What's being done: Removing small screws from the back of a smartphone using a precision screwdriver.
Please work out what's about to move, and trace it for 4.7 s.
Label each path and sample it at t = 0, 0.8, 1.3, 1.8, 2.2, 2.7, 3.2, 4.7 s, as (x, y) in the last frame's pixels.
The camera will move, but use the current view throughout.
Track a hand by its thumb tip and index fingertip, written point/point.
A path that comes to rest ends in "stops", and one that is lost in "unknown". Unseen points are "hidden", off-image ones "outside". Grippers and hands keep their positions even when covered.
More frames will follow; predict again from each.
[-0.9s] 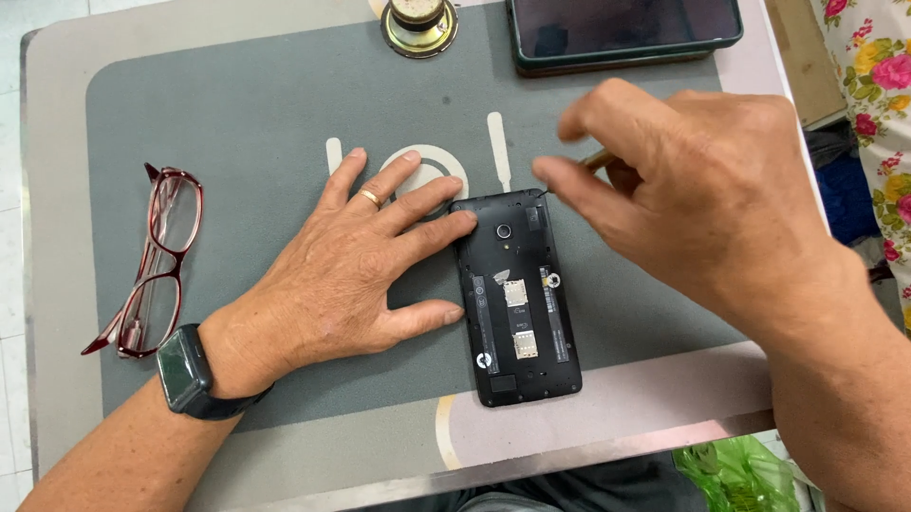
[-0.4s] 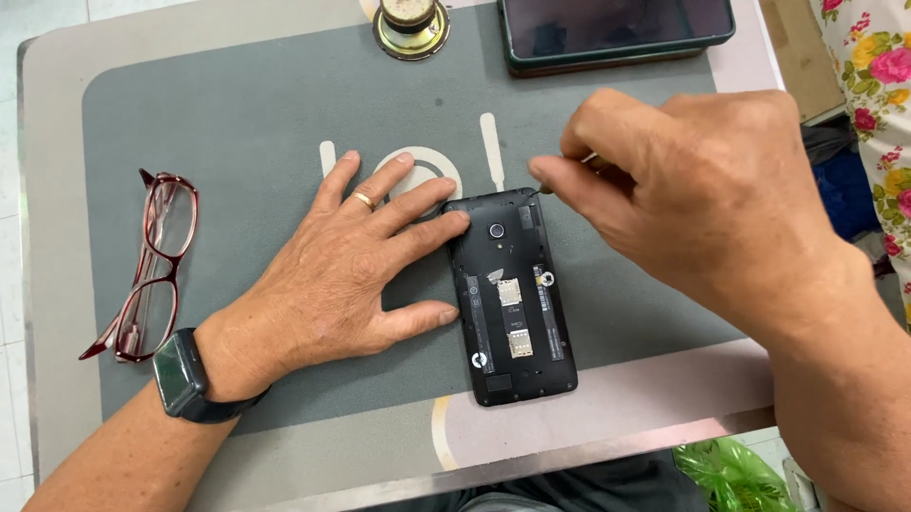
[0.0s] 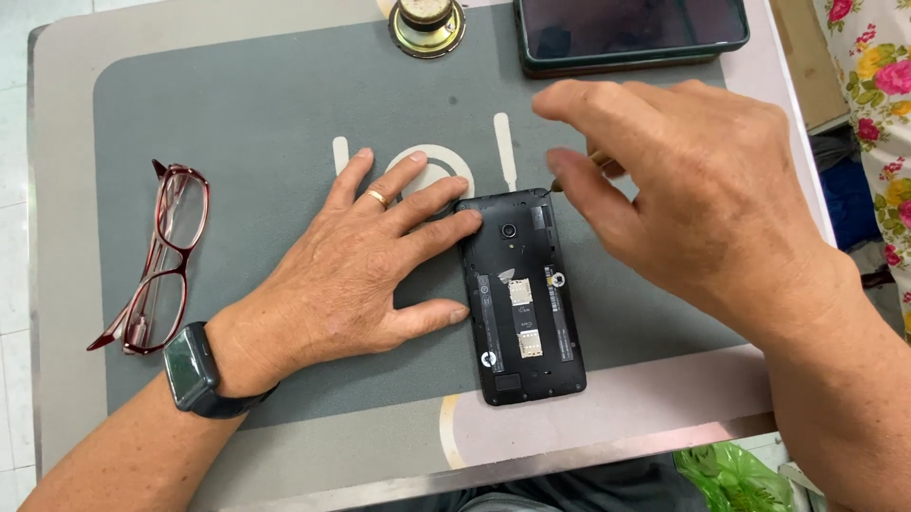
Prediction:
right hand: (568, 146)/(546, 111) (550, 152)/(549, 119) (560, 145)/(550, 110) (592, 160)/(523, 124) (604, 177)/(520, 132) (579, 158)/(542, 115) (573, 156)/(559, 84) (578, 149)/(548, 105)

